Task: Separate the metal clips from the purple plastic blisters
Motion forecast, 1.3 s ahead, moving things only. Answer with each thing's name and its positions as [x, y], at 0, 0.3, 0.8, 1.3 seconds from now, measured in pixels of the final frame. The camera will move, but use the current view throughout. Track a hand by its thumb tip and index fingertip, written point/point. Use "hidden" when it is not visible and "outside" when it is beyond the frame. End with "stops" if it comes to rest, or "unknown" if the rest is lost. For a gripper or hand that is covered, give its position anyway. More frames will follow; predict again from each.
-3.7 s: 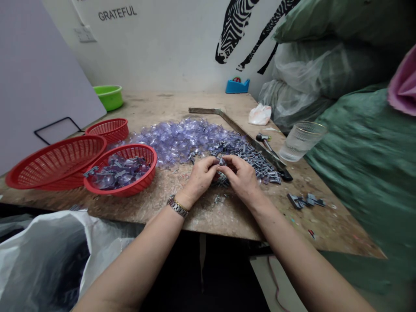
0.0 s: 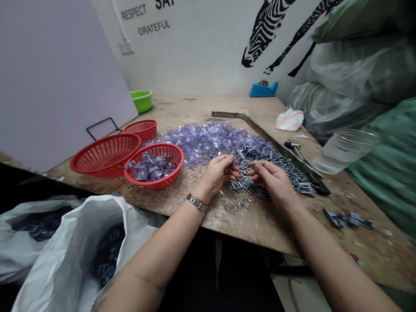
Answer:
left hand: [233, 155]/[234, 163] [171, 136]/[192, 139] [217, 147]/[216, 149] [232, 176]/[231, 176]
right hand: [251, 163]/[248, 167] [248, 168]/[247, 169] [248, 170]/[246, 171] [248, 172]/[244, 174]

